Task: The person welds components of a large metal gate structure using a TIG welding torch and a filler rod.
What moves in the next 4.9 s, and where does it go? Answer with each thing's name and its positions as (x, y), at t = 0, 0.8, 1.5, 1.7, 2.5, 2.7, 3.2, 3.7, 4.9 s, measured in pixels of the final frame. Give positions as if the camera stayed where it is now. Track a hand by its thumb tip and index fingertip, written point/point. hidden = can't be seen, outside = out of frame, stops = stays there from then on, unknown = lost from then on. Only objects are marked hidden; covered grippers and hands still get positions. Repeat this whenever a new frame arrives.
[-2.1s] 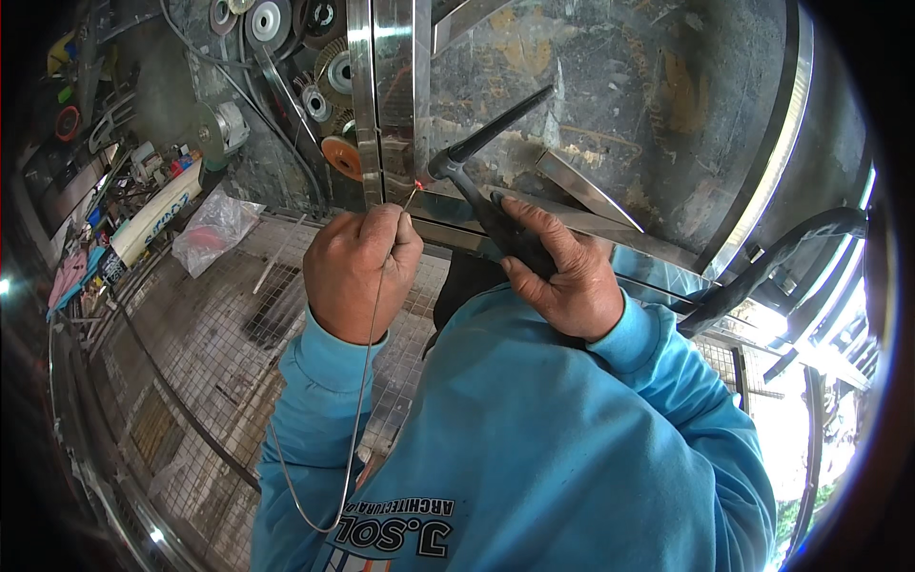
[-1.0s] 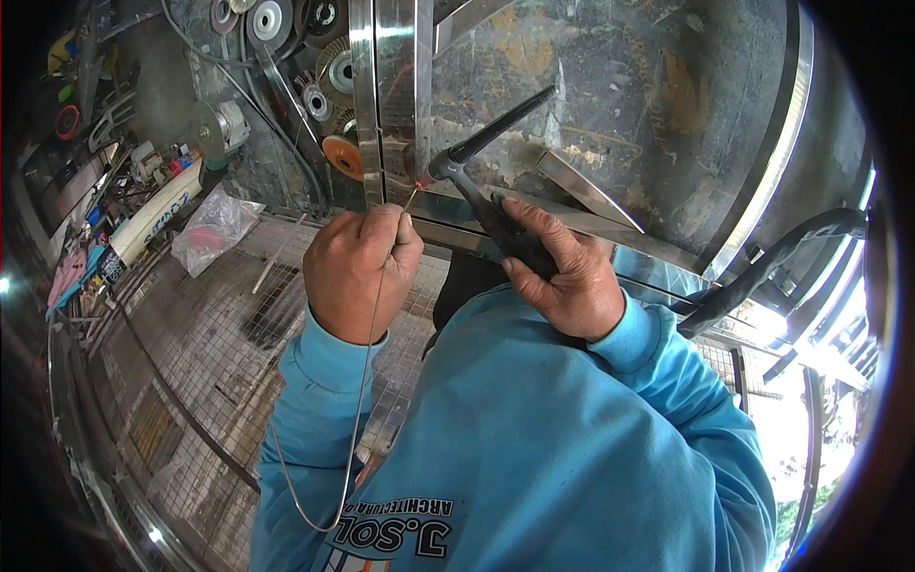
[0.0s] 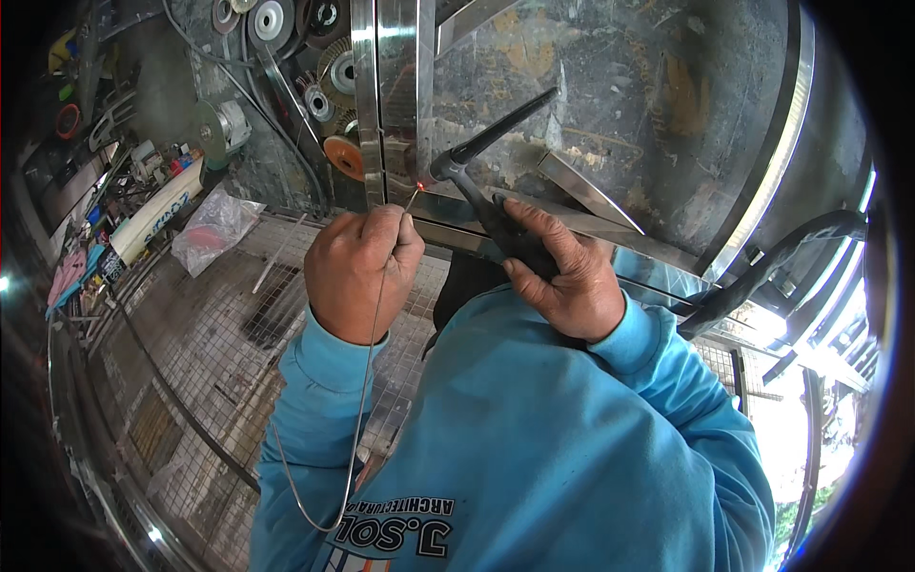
left hand: (401, 222)/(399, 211) (399, 224)/(397, 211) (401, 221)/(395, 225) (402, 223)/(397, 220) (402, 224)/(398, 213) (401, 220)/(394, 230) (402, 222)/(398, 220) (400, 220)/(394, 221) (400, 222)/(394, 226)

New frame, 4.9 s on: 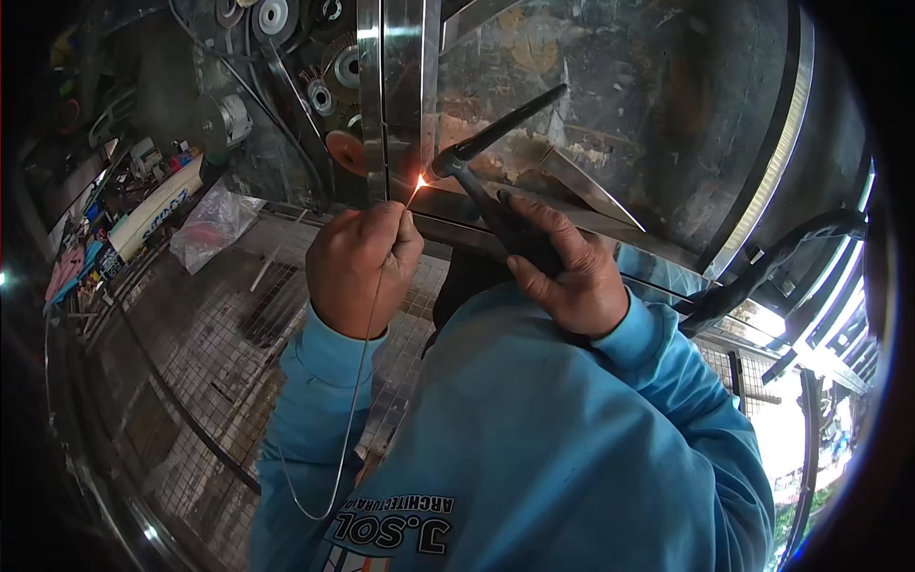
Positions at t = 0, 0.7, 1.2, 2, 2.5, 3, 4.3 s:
black TIG welding torch: (492, 210) (543, 198) (571, 186) (629, 156) (659, 134) (682, 172) (738, 203)
thin bent filler rod: (360, 365) (326, 287) (324, 341) (314, 254) (303, 233) (325, 223) (338, 237)
left hand: (401, 217)/(395, 221) (356, 241)/(371, 231) (346, 289)/(347, 279) (333, 214)/(334, 207) (318, 208)/(322, 200) (354, 191)/(354, 181) (386, 199)/(385, 190)
right hand: (520, 262)/(517, 202) (550, 251)/(576, 183) (571, 236)/(603, 171) (610, 193)/(662, 158) (654, 153)/(696, 135) (666, 208)/(714, 177) (713, 233)/(763, 227)

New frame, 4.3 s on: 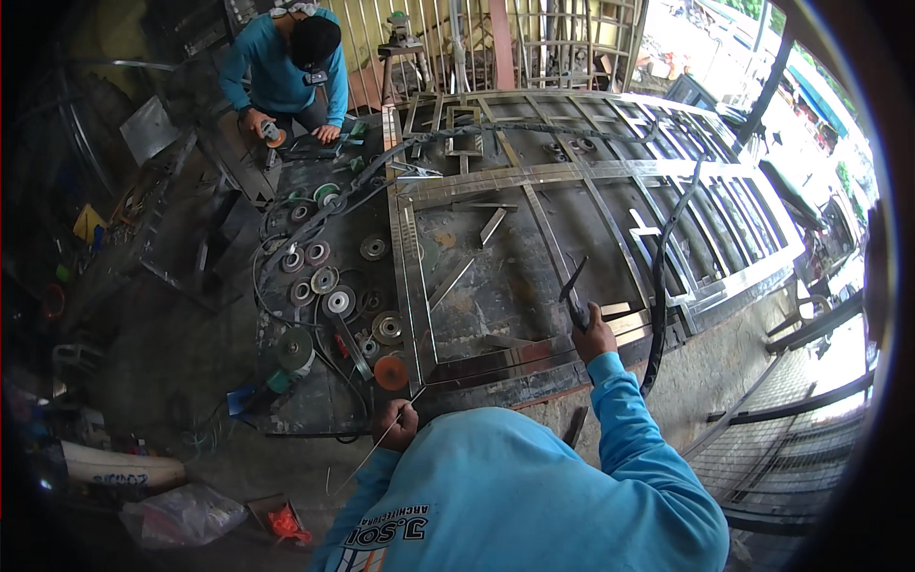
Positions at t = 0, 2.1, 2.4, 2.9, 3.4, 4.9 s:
black TIG welding torch: (576, 307) (479, 167) (262, 226) (426, 218) (417, 236) (414, 225)
thin bent filler rod: (375, 446) (231, 473) (181, 417) (178, 284) (358, 136) (377, 164)
left hand: (411, 405)/(408, 402) (248, 441)/(249, 436) (201, 382)/(203, 375) (212, 268)/(213, 266) (390, 183)/(394, 183) (406, 199)/(412, 199)
right hand: (579, 328)/(595, 303) (483, 139)/(490, 56) (177, 127)/(275, 24) (411, 214)/(439, 224) (401, 240)/(429, 245) (397, 229)/(424, 230)

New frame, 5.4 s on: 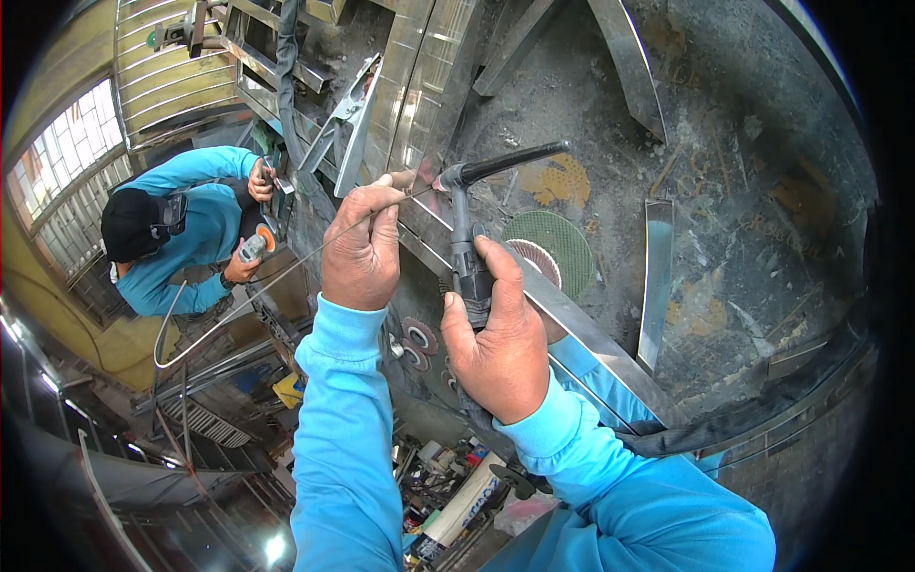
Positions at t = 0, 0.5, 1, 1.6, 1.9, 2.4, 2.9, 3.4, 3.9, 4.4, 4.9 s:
black TIG welding torch: (466, 252) (469, 254) (468, 252) (467, 252) (466, 252) (467, 252) (481, 246) (485, 250) (489, 254) (494, 259) (477, 246)
thin bent filler rod: (282, 276) (275, 276) (278, 271) (277, 272) (276, 272) (278, 270) (284, 259) (278, 246) (273, 235) (268, 225) (288, 278)
left hand: (394, 204)/(404, 196) (391, 205)/(401, 194) (394, 204)/(404, 196) (395, 205)/(405, 196) (394, 204)/(404, 196) (394, 203)/(404, 195) (393, 199)/(404, 190) (397, 175)/(400, 164) (410, 174)/(407, 165) (403, 191)/(402, 185) (399, 206)/(408, 197)
right hand: (458, 300)/(490, 237) (458, 303)/(499, 238) (461, 302)/(490, 237) (459, 301)/(488, 237) (459, 301)/(486, 237) (457, 303)/(489, 234) (456, 297)/(494, 227) (616, 402)/(672, 429) unknown

